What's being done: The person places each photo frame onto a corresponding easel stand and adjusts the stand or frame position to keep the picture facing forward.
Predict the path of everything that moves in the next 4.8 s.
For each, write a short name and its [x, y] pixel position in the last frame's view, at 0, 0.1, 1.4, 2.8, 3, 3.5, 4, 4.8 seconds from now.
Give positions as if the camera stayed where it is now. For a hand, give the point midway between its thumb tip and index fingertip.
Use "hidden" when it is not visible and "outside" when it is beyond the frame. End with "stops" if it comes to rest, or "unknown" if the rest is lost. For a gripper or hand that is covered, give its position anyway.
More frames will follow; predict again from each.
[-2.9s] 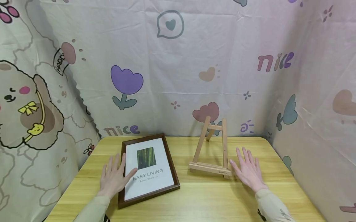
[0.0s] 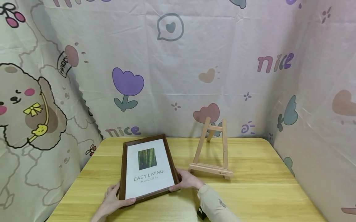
brown wooden photo frame: [148, 168] [148, 168] [147, 167] [147, 165] [147, 164] [146, 163] [146, 161] [147, 155]
right hand: [167, 181] [167, 181] [166, 180] [167, 178] [168, 178] [169, 178] [169, 177] [170, 173]

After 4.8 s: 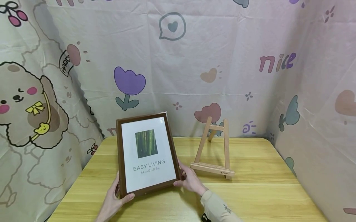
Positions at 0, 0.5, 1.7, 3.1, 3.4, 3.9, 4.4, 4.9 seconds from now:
brown wooden photo frame: [148, 154] [148, 152] [154, 147] [168, 142] [171, 141] [177, 139] [184, 137] [191, 135]
left hand: [121, 184] [121, 182] [127, 178] [141, 171] [144, 169] [150, 168] [157, 165] [163, 161]
right hand: [171, 173] [173, 172] [180, 170] [193, 168] [196, 168] [202, 167] [208, 167] [216, 166]

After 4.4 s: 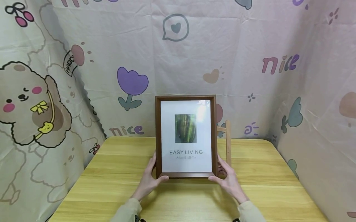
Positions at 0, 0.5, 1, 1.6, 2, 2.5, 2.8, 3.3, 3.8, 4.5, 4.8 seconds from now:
brown wooden photo frame: [186, 138] [193, 136] [199, 133] [207, 131] [211, 130] [215, 131] [217, 131] stops
left hand: [159, 165] [165, 161] [171, 157] [178, 154] [182, 153] [186, 152] [188, 152] stops
right hand: [210, 168] [218, 166] [223, 164] [231, 162] [234, 162] [238, 163] stops

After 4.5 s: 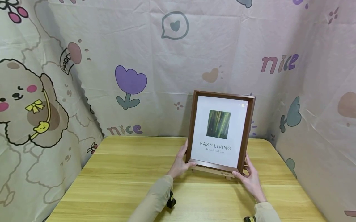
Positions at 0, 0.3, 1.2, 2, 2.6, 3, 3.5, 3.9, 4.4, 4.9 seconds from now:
right hand: [237, 163] [238, 163] [236, 164] [235, 165] [235, 165] [234, 165] [234, 165] [233, 164] [231, 163] [230, 163]

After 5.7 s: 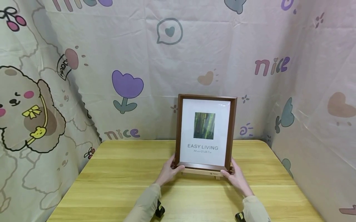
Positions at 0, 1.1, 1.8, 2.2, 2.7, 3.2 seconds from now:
brown wooden photo frame: [204, 134] [198, 134] [194, 134] [193, 134] [190, 134] [189, 134]
small light wooden easel: [201, 172] [196, 172] [193, 172] [192, 172] [190, 171] [188, 172]
left hand: [177, 160] [171, 160] [168, 161] [167, 161] [164, 161] [162, 162]
right hand: [223, 164] [217, 163] [214, 163] [213, 162] [211, 162] [209, 161]

